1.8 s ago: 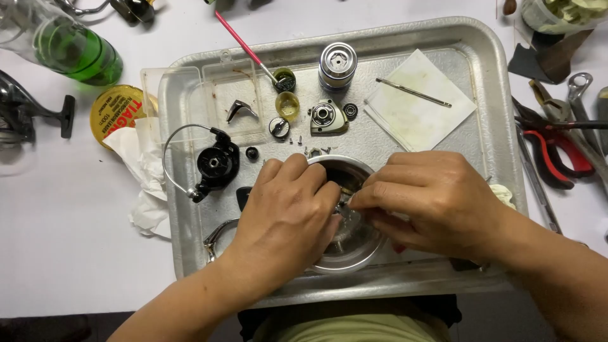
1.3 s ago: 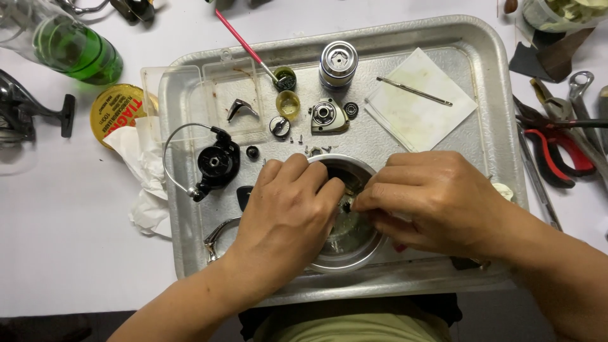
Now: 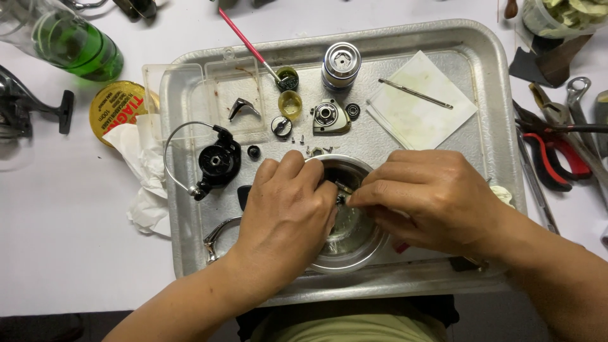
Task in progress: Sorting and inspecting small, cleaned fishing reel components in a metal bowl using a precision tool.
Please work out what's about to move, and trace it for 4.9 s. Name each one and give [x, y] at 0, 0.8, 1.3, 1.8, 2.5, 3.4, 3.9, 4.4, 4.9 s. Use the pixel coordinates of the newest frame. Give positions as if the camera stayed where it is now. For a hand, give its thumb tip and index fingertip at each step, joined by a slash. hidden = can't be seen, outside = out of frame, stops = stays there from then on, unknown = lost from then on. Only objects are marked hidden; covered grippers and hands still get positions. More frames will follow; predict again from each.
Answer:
small blue-handled brush: [346, 199] [348, 200] [350, 201] [352, 206] [357, 199] [355, 204] [354, 197] [353, 190] [352, 166]
left hand: [334, 197]/[318, 209] [332, 196]/[322, 205] [329, 196]/[318, 209] [326, 196]/[322, 212] [337, 202]/[327, 213] [337, 195]/[328, 213] [320, 194]/[319, 214] [332, 196]/[320, 202] [321, 180]/[309, 185]
right hand: [365, 198]/[355, 201] [366, 196]/[352, 200] [368, 201]/[357, 202] [367, 211]/[357, 211] [370, 199]/[364, 199] [370, 203]/[364, 204] [370, 198]/[363, 196] [374, 190]/[362, 187] [377, 166]/[357, 160]

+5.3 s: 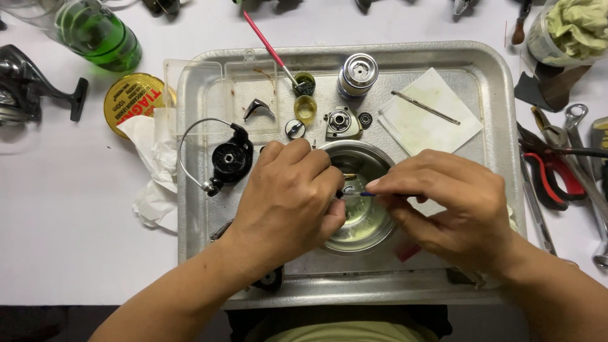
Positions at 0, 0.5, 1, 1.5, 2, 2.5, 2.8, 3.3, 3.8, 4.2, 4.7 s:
small blue-handled brush: [369, 194] [369, 188] [379, 188] [380, 184] [383, 186] [367, 197] [368, 198] [376, 190] [384, 187] [390, 182] [389, 182]
left hand: [339, 199]/[322, 194] [331, 190]/[318, 185] [335, 195]/[321, 191] [333, 188]/[322, 186] [340, 194]/[331, 183] [338, 194]/[333, 189] [340, 196]/[336, 189] [339, 191]/[334, 187] [341, 193]/[337, 189] [344, 191]/[335, 187] [336, 192]/[328, 192]
right hand: [384, 194]/[371, 187] [381, 185]/[368, 177] [387, 190]/[374, 179] [389, 182]/[377, 170] [390, 183]/[385, 174] [380, 203]/[370, 196] [380, 202]/[372, 197] [392, 191]/[379, 187] [395, 188]/[387, 179] [392, 181]/[380, 174] [395, 177]/[393, 168]

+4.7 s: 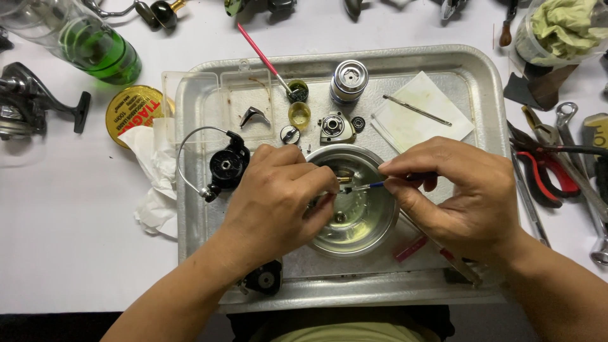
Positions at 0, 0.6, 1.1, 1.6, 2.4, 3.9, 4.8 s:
small blue-handled brush: [380, 184] [379, 190] [376, 193] [375, 186] [374, 193] [362, 195] [371, 187]
left hand: [331, 195]/[323, 195] [337, 201]/[334, 198] [340, 203]/[337, 192] [331, 195]/[319, 201] [336, 196]/[341, 179] [337, 195]/[338, 175] [342, 202]/[342, 180]
right hand: [386, 179]/[384, 170] [382, 188]/[380, 181] [382, 193]/[377, 186] [380, 186]/[366, 178] [386, 196]/[381, 189] [375, 196]/[366, 190] [387, 186]/[375, 184]

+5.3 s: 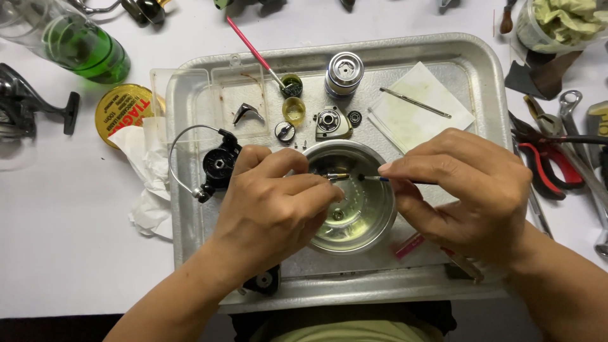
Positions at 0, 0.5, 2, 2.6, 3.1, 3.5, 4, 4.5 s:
small blue-handled brush: [389, 180] [367, 187] [365, 196] [361, 192] [365, 177] [359, 189] [365, 181] [362, 201]
left hand: [331, 181]/[331, 198] [344, 185]/[328, 196] [360, 199]/[343, 192] [347, 196]/[337, 192] [328, 185]/[322, 182] [340, 183]/[333, 188] [327, 183]/[322, 165] [355, 210]/[352, 195]
right hand: [387, 176]/[385, 169] [377, 188]/[370, 182] [360, 197]/[361, 194] [363, 194]/[364, 187] [376, 177]/[369, 172] [363, 188]/[362, 186] [367, 186]/[374, 181] [367, 202]/[366, 197]

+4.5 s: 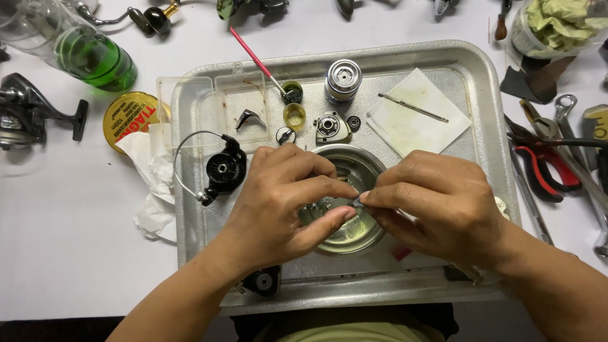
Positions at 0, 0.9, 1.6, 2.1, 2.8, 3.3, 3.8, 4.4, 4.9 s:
small blue-handled brush: [361, 201] hidden hidden [395, 166] [393, 173] [393, 175] [388, 178] stops
small grey metal slider block: [355, 202] hidden [431, 124] stops
left hand: [354, 210]/[351, 195] [348, 191]/[340, 181] [414, 96]/[404, 106] [332, 186]/[315, 205] [330, 191]/[327, 204] [298, 156]/[286, 149] [293, 156]/[287, 164] [336, 209]/[327, 217] [342, 208]/[335, 208]
right hand: [366, 202]/[365, 197] [365, 228]/[361, 225] [394, 212]/[380, 204] [390, 165]/[413, 140] [383, 173]/[396, 160] [383, 176]/[396, 165] [378, 183]/[390, 164] [381, 178]/[392, 164] [379, 182]/[386, 169]

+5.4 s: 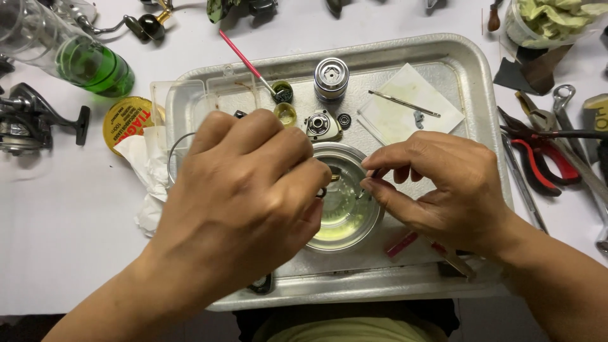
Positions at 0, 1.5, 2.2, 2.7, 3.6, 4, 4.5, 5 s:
small blue-handled brush: [371, 178] hidden [362, 191] [363, 187] [362, 191] [361, 189] [360, 191] [354, 187]
small metal ring bearing: [321, 192] hidden [417, 86] stops
left hand: [308, 173]/[288, 196] [415, 62]/[412, 74] [294, 182]/[282, 192] [300, 189]/[291, 201] [305, 180]/[303, 195] [305, 178]/[305, 194] [304, 180]/[308, 194] [303, 185]/[297, 193]
right hand: [360, 177]/[368, 164] [358, 225]/[353, 223] [358, 192]/[364, 185] [357, 189]/[362, 181] [358, 193]/[363, 184] [358, 193]/[360, 184] [355, 192]/[360, 185] [350, 185]/[351, 176]

